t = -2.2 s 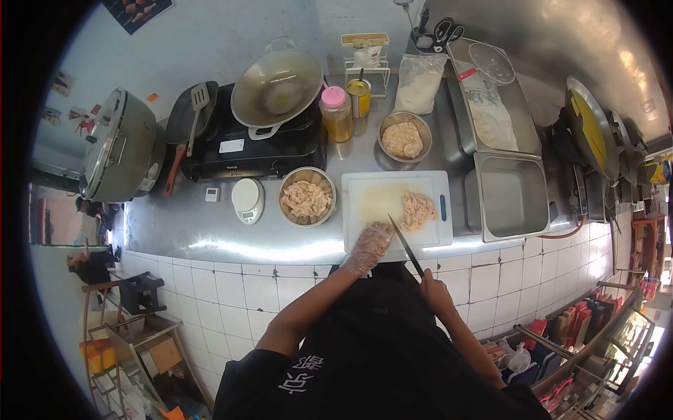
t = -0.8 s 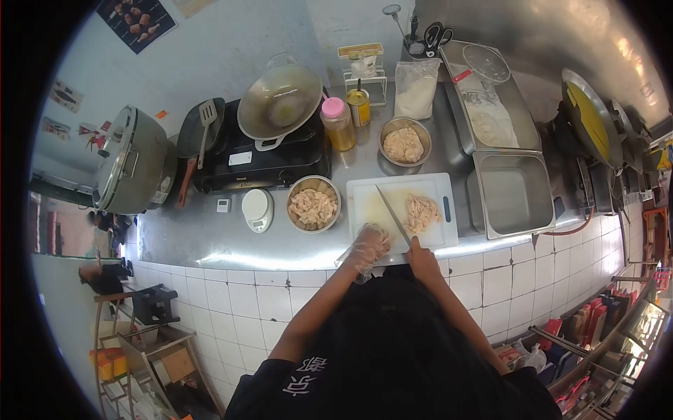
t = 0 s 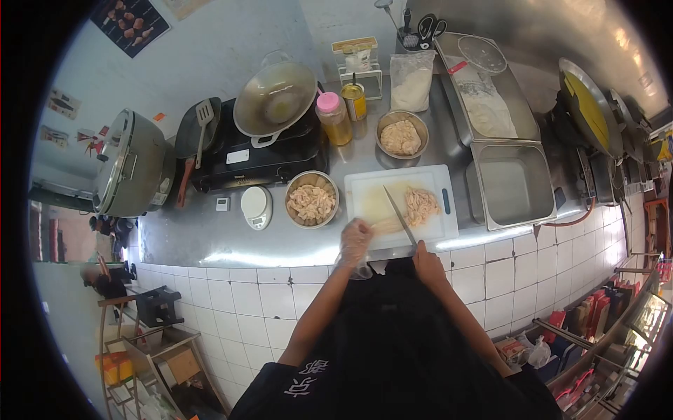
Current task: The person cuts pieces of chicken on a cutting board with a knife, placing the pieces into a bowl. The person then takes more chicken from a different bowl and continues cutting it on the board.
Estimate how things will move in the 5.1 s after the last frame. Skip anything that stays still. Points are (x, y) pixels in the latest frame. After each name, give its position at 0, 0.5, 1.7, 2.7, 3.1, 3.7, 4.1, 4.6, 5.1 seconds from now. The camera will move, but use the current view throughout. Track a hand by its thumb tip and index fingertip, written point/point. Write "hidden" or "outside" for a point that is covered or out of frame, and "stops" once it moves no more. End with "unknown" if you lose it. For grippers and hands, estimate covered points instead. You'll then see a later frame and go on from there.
kitchen knife with black handle: (403, 220) (402, 244) (390, 224) (407, 208) (409, 210) (410, 236) (417, 234) (421, 236) (425, 241)
strip of raw chicken: (383, 226) (386, 225) (385, 224) (414, 214) hidden hidden hidden hidden hidden
left hand: (371, 230)/(366, 227) (385, 236)/(387, 229) (386, 228)/(378, 228) (391, 232)/(389, 226) (387, 231)/(384, 228) (414, 162)/(410, 160) (394, 135)/(391, 135) (389, 132)/(388, 133) (384, 134)/(382, 137)
right hand: (415, 254)/(421, 248) (416, 275)/(421, 268) (409, 255)/(415, 247) (420, 243)/(425, 237) (421, 243)/(426, 238) (431, 264)/(433, 256) (436, 261)/(438, 255) (439, 265)/(440, 258) (442, 270)/(444, 267)

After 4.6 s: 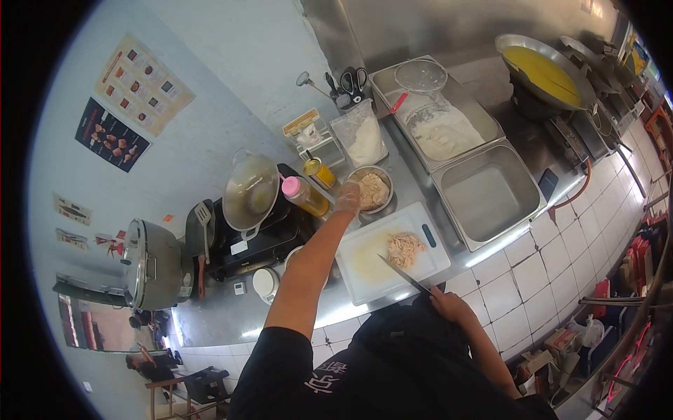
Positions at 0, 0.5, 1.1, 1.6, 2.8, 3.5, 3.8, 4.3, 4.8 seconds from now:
kitchen knife with black handle: (408, 277) (413, 281) (415, 280) (415, 269) (381, 275) (392, 292) (383, 269) (380, 272) (379, 287)
piece of raw chicken: (360, 191) (359, 192) (351, 198) (354, 228) (365, 277) (374, 276) (373, 274) (363, 277) (362, 279)
left hand: (355, 191)/(356, 192) (354, 194)/(353, 196) (348, 196)/(346, 198) (341, 221)/(354, 224) (362, 280)/(359, 279) (374, 283)/(376, 279) (375, 281)/(379, 273) (364, 283)/(360, 277) (361, 288)/(359, 282)
right hand: (432, 298)/(433, 291) (437, 303)/(440, 298) (437, 301)/(438, 295) (437, 293)/(441, 290) (404, 297)/(407, 294) (405, 321)/(411, 315) (393, 302)/(399, 290) (397, 302)/(401, 289) (400, 312)/(404, 306)

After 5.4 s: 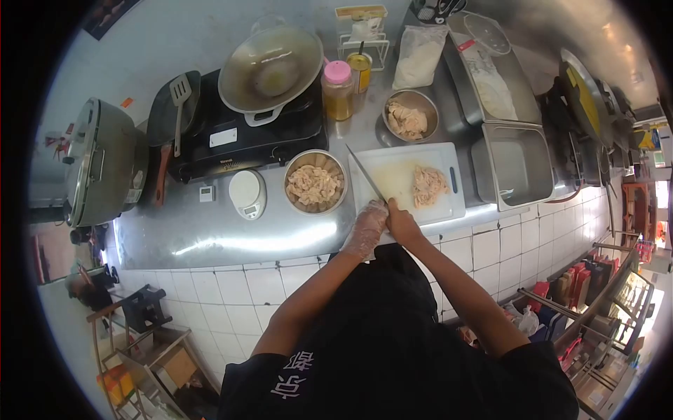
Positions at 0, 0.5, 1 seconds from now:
kitchen knife with black handle: (371, 182) (403, 228) (395, 210)
right hand: (387, 216)/(392, 203) (419, 261)/(425, 247) (412, 241)/(417, 231)

